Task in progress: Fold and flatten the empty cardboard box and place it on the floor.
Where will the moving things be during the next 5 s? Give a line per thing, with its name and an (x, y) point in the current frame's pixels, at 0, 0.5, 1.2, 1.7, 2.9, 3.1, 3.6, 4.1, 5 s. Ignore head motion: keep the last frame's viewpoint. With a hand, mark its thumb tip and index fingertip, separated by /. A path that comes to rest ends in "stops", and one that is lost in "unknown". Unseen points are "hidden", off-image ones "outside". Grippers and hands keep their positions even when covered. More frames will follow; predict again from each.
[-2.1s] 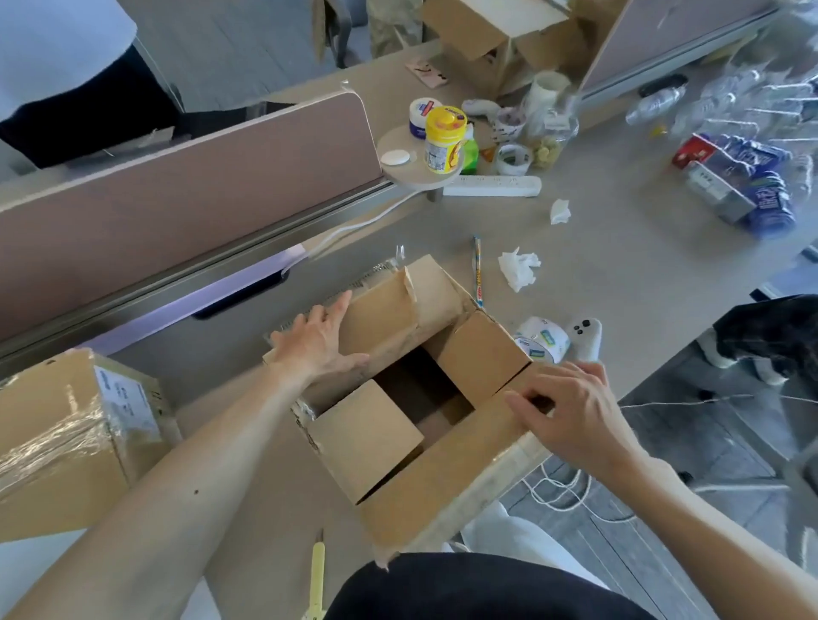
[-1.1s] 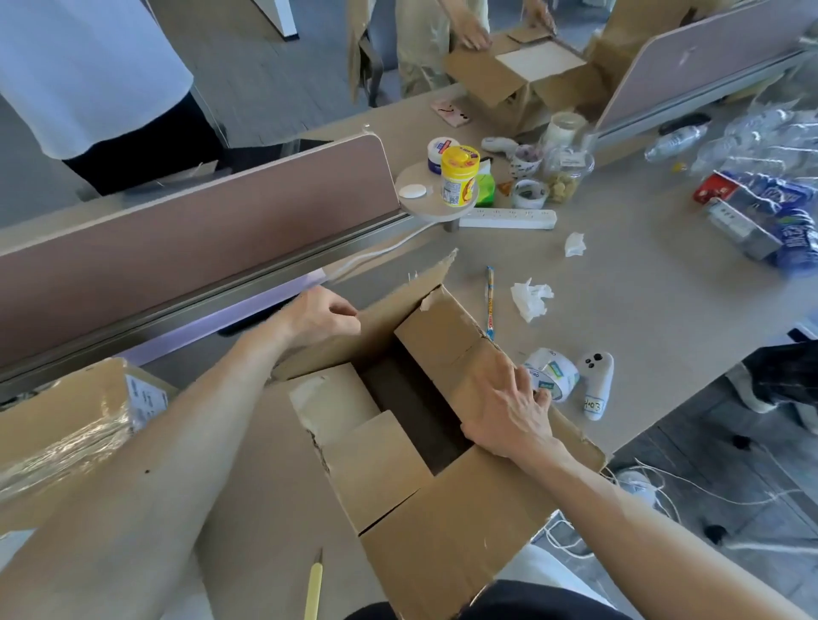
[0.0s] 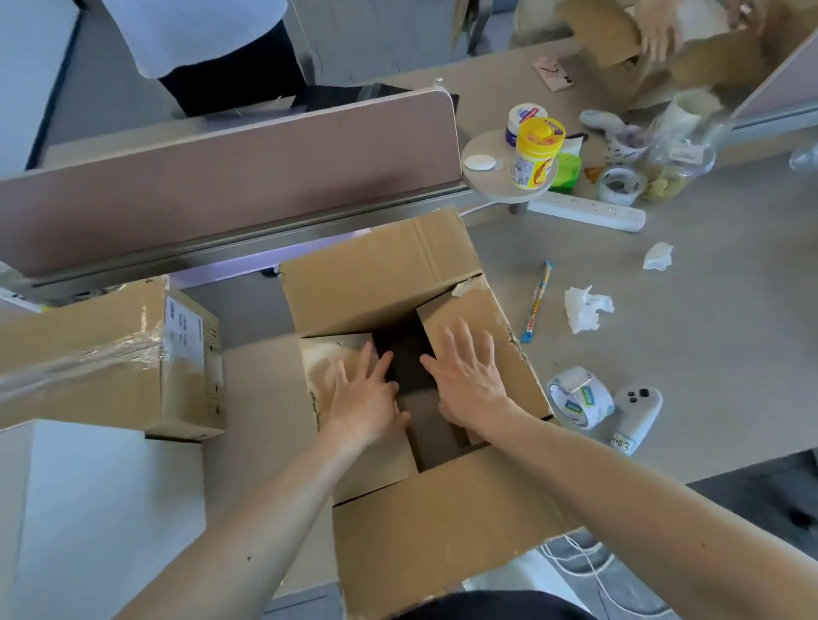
empty PICO cardboard box: (419, 409) (424, 404) (423, 405) (422, 407) (406, 403) (413, 405) (400, 420) (387, 426) (377, 177)
left hand: (410, 409)/(397, 391) (389, 398)/(377, 397) (266, 432)/(259, 392) (323, 330)/(304, 349) (394, 321)/(407, 313) (412, 326)/(419, 309) (442, 313)/(439, 328) (446, 352)/(456, 334) (250, 144)/(244, 125)
right hand: (447, 391)/(423, 354) (452, 379)/(430, 343) (584, 350)/(604, 280) (569, 399)/(616, 409) (498, 338)/(497, 354) (486, 350)/(470, 357) (493, 344)/(469, 310) (432, 330)/(468, 301) (499, 252)/(479, 251)

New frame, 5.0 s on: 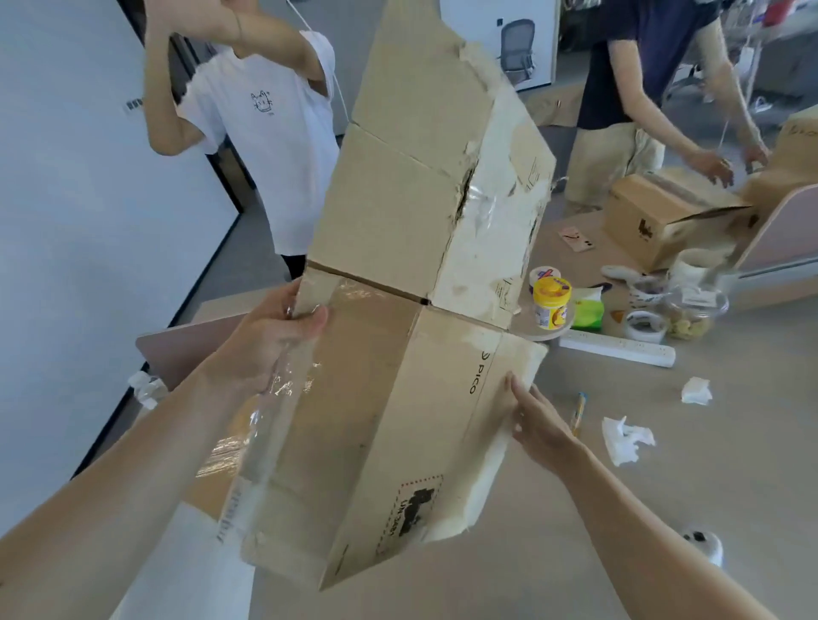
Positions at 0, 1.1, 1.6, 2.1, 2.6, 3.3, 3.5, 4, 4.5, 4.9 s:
empty PICO cardboard box: (409, 326) outside hidden hidden hidden outside outside outside outside outside
left hand: (340, 315)/(339, 307) outside unknown
right hand: (502, 376)/(495, 377) (177, 357)/(172, 358) outside unknown

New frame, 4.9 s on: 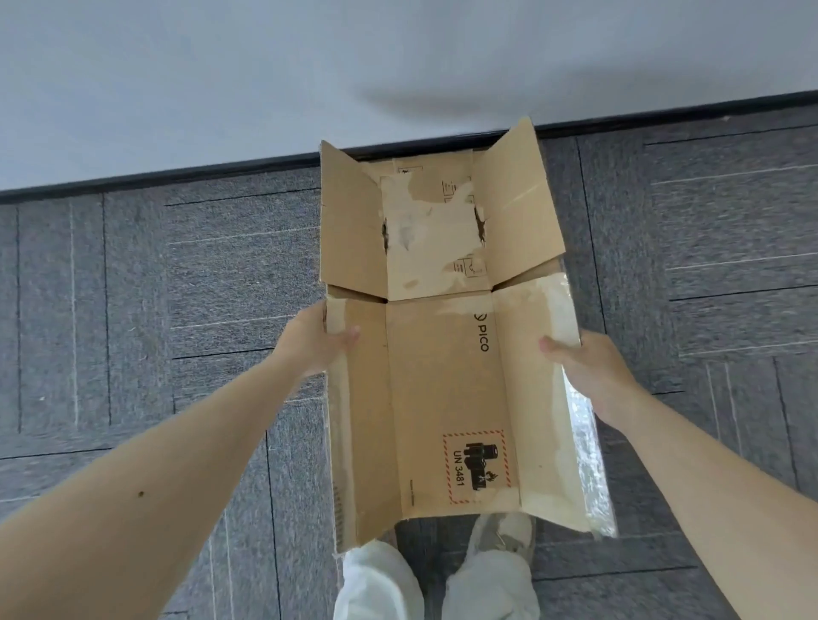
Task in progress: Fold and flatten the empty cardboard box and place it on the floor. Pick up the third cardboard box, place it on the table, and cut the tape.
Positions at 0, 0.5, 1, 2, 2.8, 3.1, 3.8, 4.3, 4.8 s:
empty PICO cardboard box: (445, 343) (449, 317) (450, 294) (451, 309) stops
left hand: (359, 327)/(354, 315) (374, 315)/(357, 310) (363, 315)/(345, 305) unknown
right hand: (538, 338)/(538, 341) (523, 309)/(532, 319) (534, 324)/(566, 296) unknown

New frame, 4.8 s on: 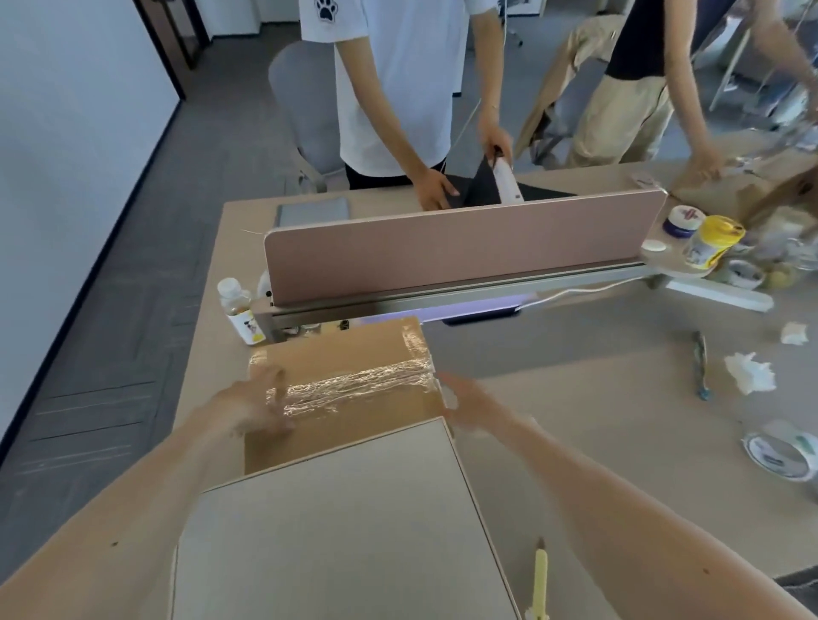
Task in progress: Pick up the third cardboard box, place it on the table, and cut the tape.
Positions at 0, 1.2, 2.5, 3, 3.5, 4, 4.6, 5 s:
taped brown cardboard box: (348, 390) (540, 389) (679, 456) (694, 459) (690, 453) stops
yellow utility knife: (539, 583) (539, 583) (539, 583) (539, 583) (540, 581) (549, 511) (647, 473) (670, 446)
left hand: (294, 427)/(281, 370) (493, 396)/(493, 334) (654, 486)/(605, 410) (584, 503)/(581, 524) (554, 555)/(542, 567) (561, 493)/(553, 500) (650, 453)/(628, 447) (642, 477)/(612, 448)
right hand: (432, 406)/(433, 376) (619, 418)/(625, 378) (796, 486)/(778, 437) (704, 469)/(680, 418) (648, 474)/(624, 422) (648, 469)/(622, 426) (656, 449)/(660, 473) (657, 433)/(674, 448)

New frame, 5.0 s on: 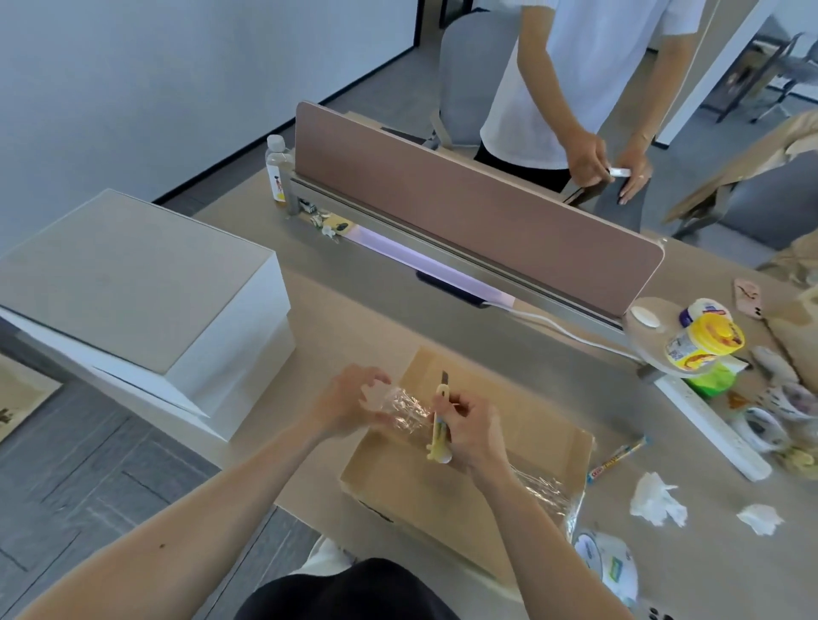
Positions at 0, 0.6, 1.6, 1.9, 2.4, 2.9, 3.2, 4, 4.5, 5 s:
yellow utility knife: (441, 419) (409, 409) (415, 414) (432, 422) (483, 451) (545, 487) (576, 504) (633, 544) (591, 531) (589, 525)
left hand: (398, 421)/(393, 383) (397, 441)/(409, 371) (391, 436)/(408, 371) (393, 439)/(408, 371) (412, 449)/(443, 388) (470, 478)/(498, 419) (490, 468)/(515, 424) (536, 484)/(554, 443) (511, 479)/(579, 458) (501, 472)/(570, 443)
right hand: (432, 395)/(434, 414) (410, 411)/(419, 425) (425, 416)/(431, 422) (455, 428)/(444, 427) (503, 465)/(516, 476) (569, 503)/(581, 511) (614, 516)/(602, 517) (658, 570)/(653, 588) (592, 538)/(582, 546) (592, 527)/(578, 528)

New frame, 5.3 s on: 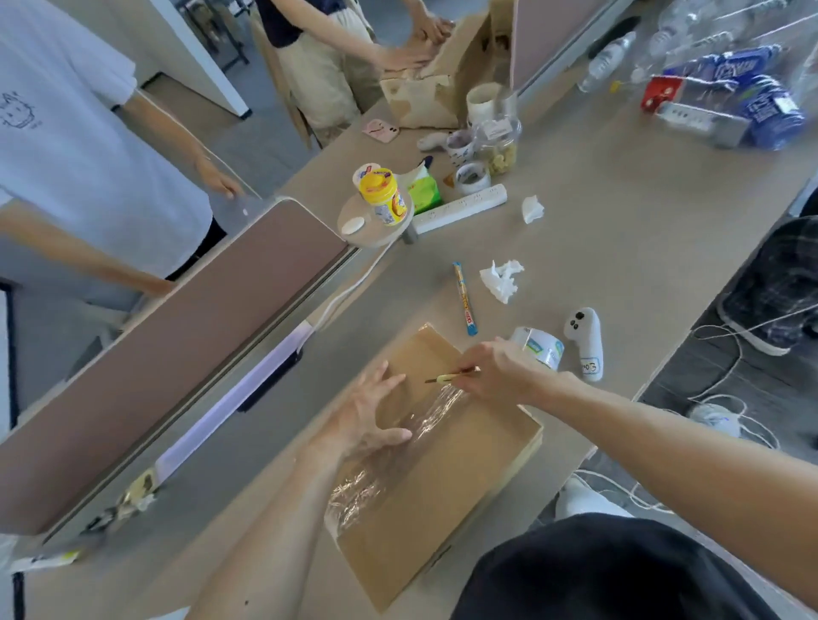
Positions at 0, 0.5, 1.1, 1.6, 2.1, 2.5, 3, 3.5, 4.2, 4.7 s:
taped brown cardboard box: (415, 460) (412, 453) (414, 451) (414, 452) (413, 451) (419, 447) (422, 447) (424, 447) stops
yellow utility knife: (450, 377) (361, 478) (333, 513) (347, 500) (379, 469) (407, 437) (441, 402) (473, 370) (522, 338) (491, 354)
left hand: (413, 435)/(403, 372) (375, 532)/(317, 465) (377, 530)/(314, 466) (376, 530)/(314, 467) (375, 529)/(316, 465) (375, 532)/(318, 463) (399, 475)/(348, 444) (441, 454)/(389, 385) (446, 397)/(400, 383) (452, 414)/(427, 340)
right hand: (453, 378)/(453, 381) (361, 477)/(366, 479) (341, 495)/(350, 500) (352, 484)/(360, 485) (383, 452)/(388, 460) (416, 419)/(423, 425) (453, 383)/(454, 393) (481, 352)/(479, 363) (534, 329)/(541, 337) (494, 353)/(502, 366)

